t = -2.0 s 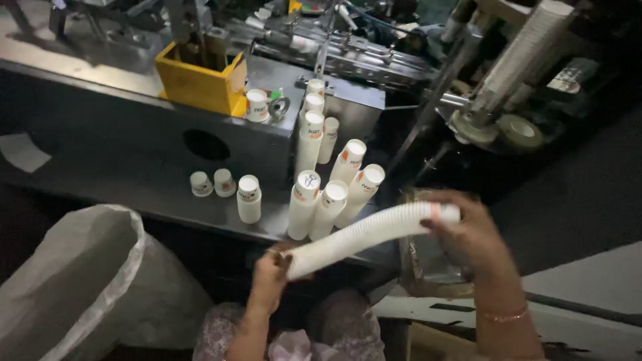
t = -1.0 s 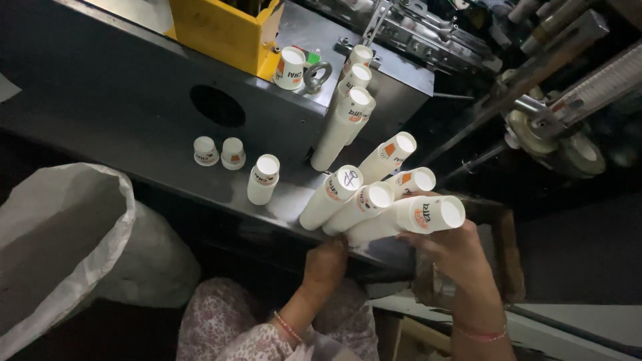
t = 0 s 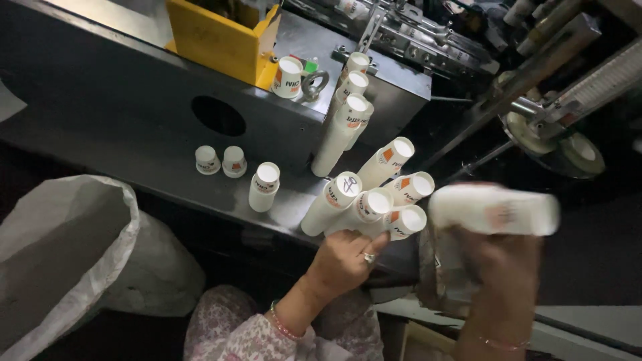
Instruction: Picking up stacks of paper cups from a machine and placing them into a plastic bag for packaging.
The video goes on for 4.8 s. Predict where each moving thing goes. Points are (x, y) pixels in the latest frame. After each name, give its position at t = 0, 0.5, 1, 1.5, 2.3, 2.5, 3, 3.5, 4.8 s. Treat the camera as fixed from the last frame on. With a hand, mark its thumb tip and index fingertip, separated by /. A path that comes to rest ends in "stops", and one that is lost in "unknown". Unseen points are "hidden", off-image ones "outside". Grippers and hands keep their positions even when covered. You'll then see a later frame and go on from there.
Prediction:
tall stack of paper cups: (391, 227) (372, 219) (371, 214) (315, 342) (318, 359) (321, 351) (321, 353) (319, 354) (320, 347)
second stack of paper cups: (494, 211) (461, 210) (430, 210) (403, 209) stops
left hand: (379, 245)/(390, 235) (315, 277)/(321, 267) (301, 282)/(304, 270) (299, 323)/(328, 323) (307, 332)/(334, 329) (307, 330)/(333, 329) (310, 341)/(335, 325) (309, 338)/(333, 329) (312, 354)/(327, 338)
right hand: (432, 226)/(445, 198) (385, 205)/(396, 198) (352, 237)/(365, 220) outside (348, 336)/(324, 305) (349, 325)/(328, 298) (354, 319)/(334, 291) (344, 333)/(326, 299) (339, 338)/(325, 297)

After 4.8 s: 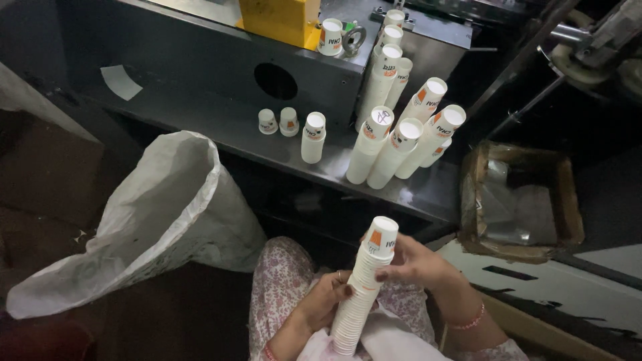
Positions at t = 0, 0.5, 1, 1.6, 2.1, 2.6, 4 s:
tall stack of paper cups: (362, 286) (364, 282) (368, 278) (393, 257) (408, 258) (413, 258) (433, 262)
left hand: (354, 286)/(369, 281) (349, 288)/(367, 282) (355, 291)/(365, 283) (363, 286)/(356, 264) (369, 282)/(356, 256) (378, 287)/(353, 254) (376, 295)/(364, 252)
right hand: (378, 271)/(366, 240) (376, 278)/(362, 248) (376, 284)/(364, 255) (390, 280)/(389, 242) (396, 290)/(403, 243) (397, 280)/(407, 238) (397, 287)/(405, 245)

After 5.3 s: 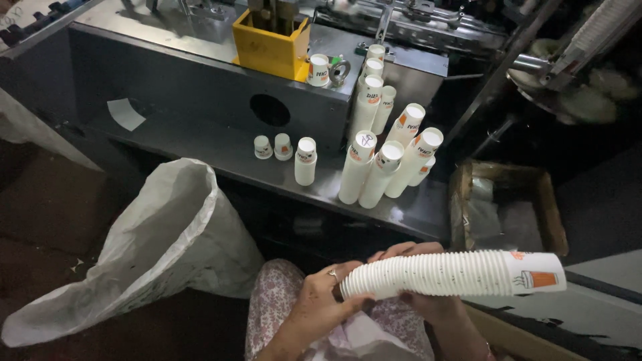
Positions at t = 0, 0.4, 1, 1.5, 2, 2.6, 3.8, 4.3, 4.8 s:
tall stack of paper cups: (446, 274) (457, 266) (467, 233) (406, 190) stops
second stack of paper cups: (422, 172) (422, 172) (422, 172) hidden hidden hidden (395, 111) (427, 32) (390, 62)
short stack of paper cups: (383, 109) (383, 109) (383, 109) (383, 109) (383, 109) (383, 109) (383, 126) (387, 56) (371, 86)
left hand: (372, 300)/(356, 261) (376, 302)/(365, 257) (398, 267)/(392, 233) (376, 238)/(377, 232) (371, 235)/(374, 228) (360, 242)/(361, 237) unknown
right hand: (399, 293)/(409, 256) (404, 293)/(413, 252) (411, 260)/(424, 226) (383, 216)/(392, 197) (384, 213)/(394, 195) (408, 176)/(421, 165) (387, 127)/(393, 104) (389, 82)/(388, 56) (370, 114)/(363, 90)

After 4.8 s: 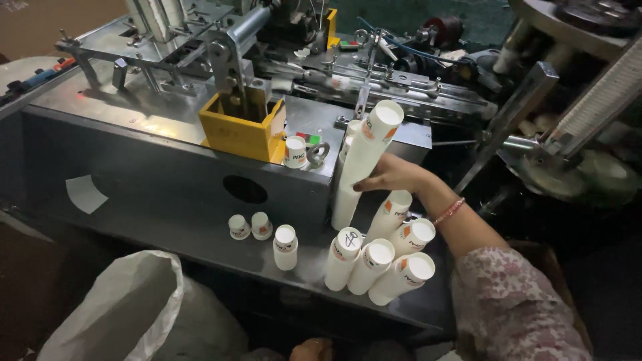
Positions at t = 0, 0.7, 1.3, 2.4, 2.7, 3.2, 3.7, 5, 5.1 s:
tall stack of paper cups: (400, 279) (400, 279) (400, 279) (400, 279) (400, 279) (401, 274) (414, 264) (418, 252) (418, 252)
second stack of paper cups: (375, 135) (518, 237) (431, 286) (440, 295) (435, 295) (434, 289) (446, 270) (450, 253) (450, 253)
small bunch of paper cups: hidden hidden hidden (462, 290) (462, 287) (420, 328) (421, 314) hidden hidden
left hand: (327, 346)/(327, 342) (350, 357)/(352, 342) (366, 359)/(371, 349) (417, 321)/(439, 304) (418, 319)/(437, 302) (398, 311)/(393, 311) (401, 293)/(398, 294) outside outside
right hand: (359, 190)/(350, 165) (459, 277)/(463, 244) (408, 315)/(410, 291) (454, 306)/(461, 275) (459, 303)/(468, 272) (414, 338)/(420, 313) (415, 318)/(423, 296) (356, 188)/(347, 142) (332, 260)/(313, 218)

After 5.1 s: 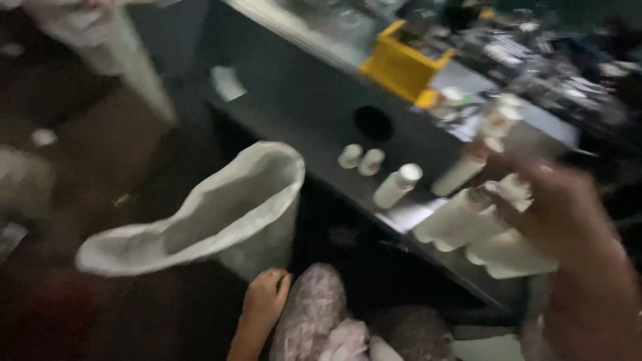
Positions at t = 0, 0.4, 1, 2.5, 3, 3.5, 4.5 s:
white woven sack: (226, 216) (234, 220) (271, 227) (264, 234) (233, 242) (232, 243) (249, 213)
clear plastic bags: hidden hidden hidden hidden hidden (195, 237) (269, 226)
left hand: (285, 278)/(282, 276) (195, 279)/(194, 278) (214, 269)/(195, 290) unknown
right hand: (473, 193)/(473, 152) (262, 245)/(249, 228) (308, 306)/(308, 303) (228, 246)/(224, 250) (184, 235)/(179, 236) (208, 214)/(205, 213) (271, 208)/(267, 196)

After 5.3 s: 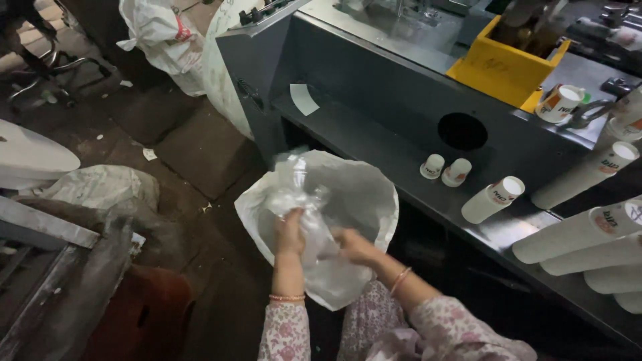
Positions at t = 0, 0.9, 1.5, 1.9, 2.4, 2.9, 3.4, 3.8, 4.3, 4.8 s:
white woven sack: (321, 226) (321, 226) (321, 226) (321, 226) (321, 226) (321, 226) (321, 226) (321, 226) (321, 226) (301, 232)
clear plastic bags: (303, 206) (259, 185) (281, 210) (325, 183) (336, 201) (382, 161) (346, 208) (365, 223) (374, 185) (373, 187)
left hand: (298, 208)/(295, 203) (278, 178)/(273, 167) (163, 177)/(173, 188) (266, 215)/(266, 211) (313, 226)/(319, 214) (301, 225)/(299, 226) (316, 206)/(311, 188) (352, 221)/(359, 210) (298, 233)/(306, 230) (319, 279)/(327, 277)
right hand: (324, 253)/(324, 232) (300, 237)/(299, 199) (338, 226)/(337, 221) (360, 204)/(352, 197) (358, 210)/(353, 207) (402, 169)/(396, 165) (363, 209)/(361, 204) (368, 210)/(359, 205) (392, 176)/(379, 170) (370, 186)/(364, 179)

